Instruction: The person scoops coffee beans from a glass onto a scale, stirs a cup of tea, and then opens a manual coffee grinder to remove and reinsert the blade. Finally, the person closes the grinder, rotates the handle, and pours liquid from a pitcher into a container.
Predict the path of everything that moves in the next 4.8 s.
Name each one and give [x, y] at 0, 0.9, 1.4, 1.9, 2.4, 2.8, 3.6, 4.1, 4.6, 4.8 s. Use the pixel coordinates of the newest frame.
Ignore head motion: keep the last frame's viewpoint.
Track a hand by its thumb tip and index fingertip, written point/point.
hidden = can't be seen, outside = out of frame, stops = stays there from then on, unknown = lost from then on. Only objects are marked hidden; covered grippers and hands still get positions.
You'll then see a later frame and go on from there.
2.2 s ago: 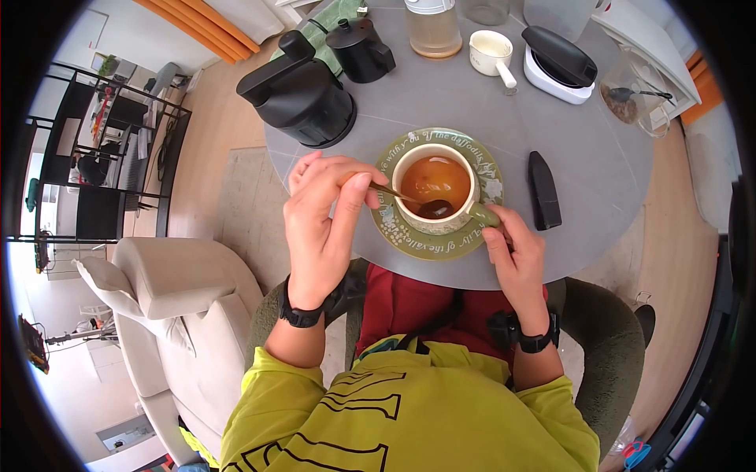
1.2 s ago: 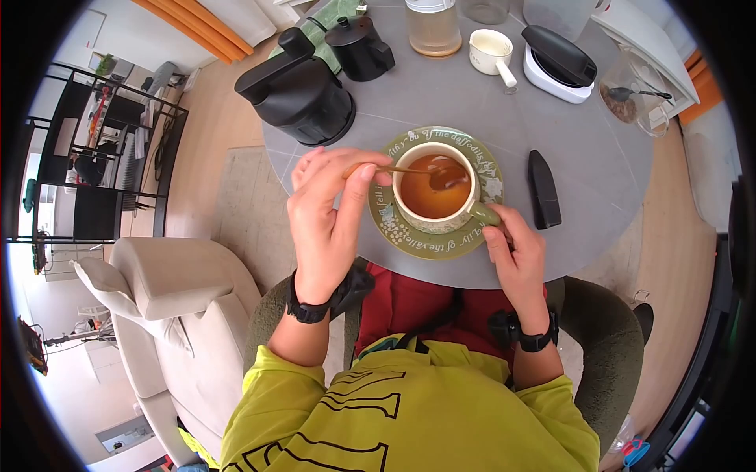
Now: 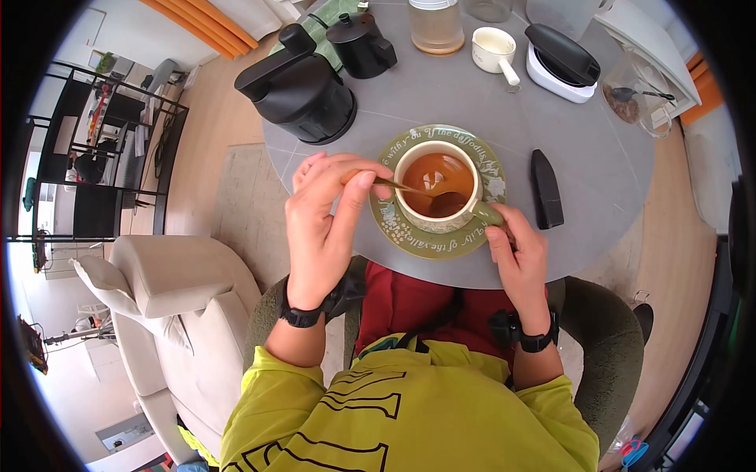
gold long-handled spoon: [410, 190] [409, 175] [381, 188] [368, 192] [359, 193] [365, 186] [329, 160] stops
floral teacup with green handle: [438, 186] [438, 186] [438, 186] [438, 186] [438, 186] [437, 186] [433, 188] [413, 221] [418, 206] [426, 207]
left hand: [368, 175]/[382, 175] [376, 171]/[389, 170] [338, 218]/[348, 200] [306, 220]/[315, 210] [302, 218]/[315, 207] [299, 209]/[310, 198] [269, 186]/[284, 176] stops
right hand: [483, 227]/[488, 210] [483, 227]/[488, 210] [483, 228]/[487, 211] [486, 226]/[489, 210] [488, 226]/[489, 210] [481, 225]/[487, 210] [489, 223]/[487, 228] [480, 311]/[500, 267] [496, 280]/[506, 258] [507, 285]/[514, 264]

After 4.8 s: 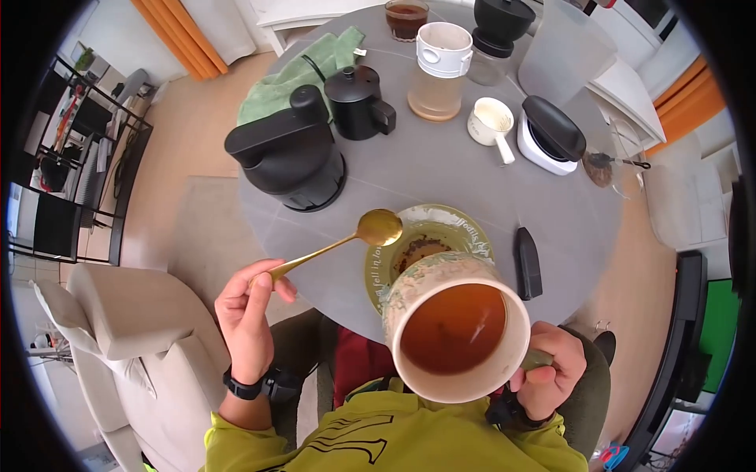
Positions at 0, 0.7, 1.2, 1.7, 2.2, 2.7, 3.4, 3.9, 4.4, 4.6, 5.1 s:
gold long-handled spoon: [334, 245] [332, 243] [332, 243] [321, 246] [326, 260] [359, 279] [427, 267] [425, 280] [405, 288] [429, 279] [412, 288]
floral teacup with green handle: [456, 327] [451, 330] [449, 318] [446, 270] [432, 274] [433, 275] stops
left hand: [264, 276]/[279, 262] [262, 275]/[279, 259] [262, 274]/[280, 258] [253, 280]/[272, 260] [256, 292]/[276, 269] [289, 308]/[305, 286] [401, 270]/[416, 258] [389, 274]/[400, 267] [381, 278]/[387, 272] [399, 271]/[406, 266] [387, 271]/[393, 269]
right hand: [519, 382]/[514, 353] [519, 384]/[511, 355] [518, 363]/[511, 343] [514, 303]/[493, 302] [490, 300]/[474, 303] [482, 303]/[472, 306] [469, 315]/[477, 299] [469, 316]/[476, 300] [472, 313]/[479, 297] stops

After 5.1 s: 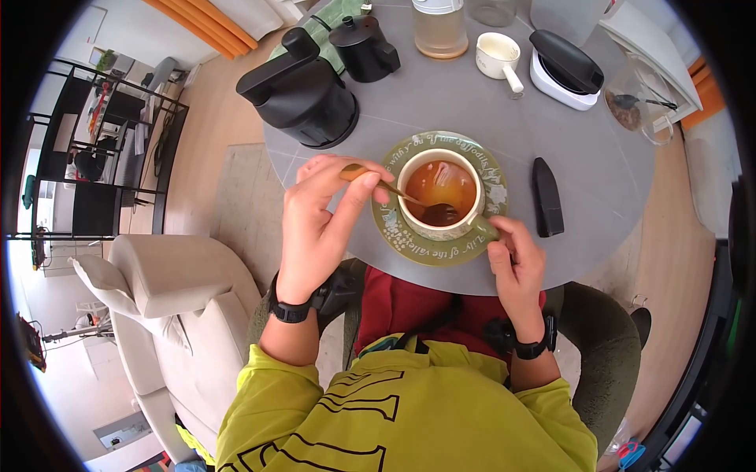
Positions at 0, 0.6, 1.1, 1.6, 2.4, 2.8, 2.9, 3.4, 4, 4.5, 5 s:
gold long-handled spoon: [402, 195] [398, 196] [386, 184] [394, 167] [385, 183] [405, 169] [399, 167] [413, 179] [414, 183] [410, 198] [387, 191]
left hand: [374, 175]/[383, 176] [372, 184]/[380, 180] [363, 177]/[367, 174] [375, 171]/[379, 168] [364, 176]/[368, 175] [387, 173]/[395, 171] [379, 171]/[384, 169] [394, 179]/[404, 177] [393, 181]/[402, 178] [386, 188]/[393, 190] [360, 180]/[365, 177]

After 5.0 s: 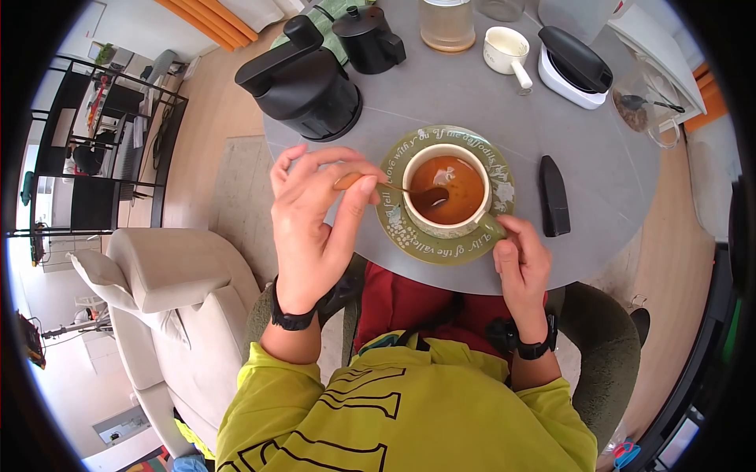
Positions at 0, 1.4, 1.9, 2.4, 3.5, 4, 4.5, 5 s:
gold long-handled spoon: [393, 188] [392, 192] [399, 166] [422, 179] [416, 195] [402, 192] [387, 209] [374, 204]
left hand: [365, 175]/[370, 173] [361, 184]/[370, 180] [378, 174]/[387, 170] [402, 186]/[411, 182] [387, 188]/[396, 185] [357, 216]/[369, 201] [323, 236]/[332, 228] [322, 230]/[324, 222]

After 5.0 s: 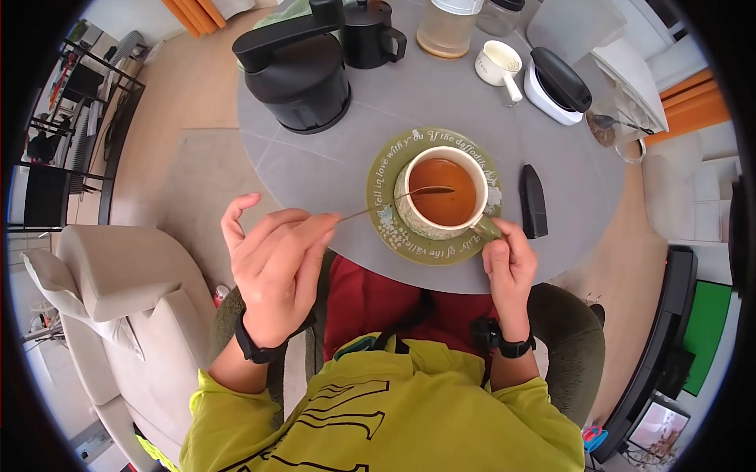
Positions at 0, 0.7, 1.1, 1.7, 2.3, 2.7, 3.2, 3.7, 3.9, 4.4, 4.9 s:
gold long-handled spoon: [385, 203] [343, 162] [337, 160] [333, 159] [331, 153] [330, 154] [330, 162] [337, 168] [339, 170] [390, 196] [423, 192]
floral teacup with green handle: [442, 192] [442, 192] [441, 191] [466, 231] [469, 223] [486, 185] [444, 190] stops
left hand: [322, 229]/[330, 220] [277, 195]/[289, 184] [274, 190]/[286, 180] [274, 188]/[283, 179] [269, 187]/[280, 177] [263, 193]/[276, 176] [265, 202]/[280, 185] [275, 205]/[287, 188] [278, 205]/[291, 189] [338, 220]/[349, 203] [388, 198]/[378, 158]
right hand: [488, 236]/[484, 225] [479, 236]/[478, 237] [492, 226]/[481, 238] [532, 305]/[522, 278] [544, 282]/[521, 277] [567, 236]/[529, 243] [506, 224]/[484, 236] [498, 226]/[478, 233] [498, 225]/[478, 234] [484, 234]/[472, 233] [652, 364]/[647, 344]

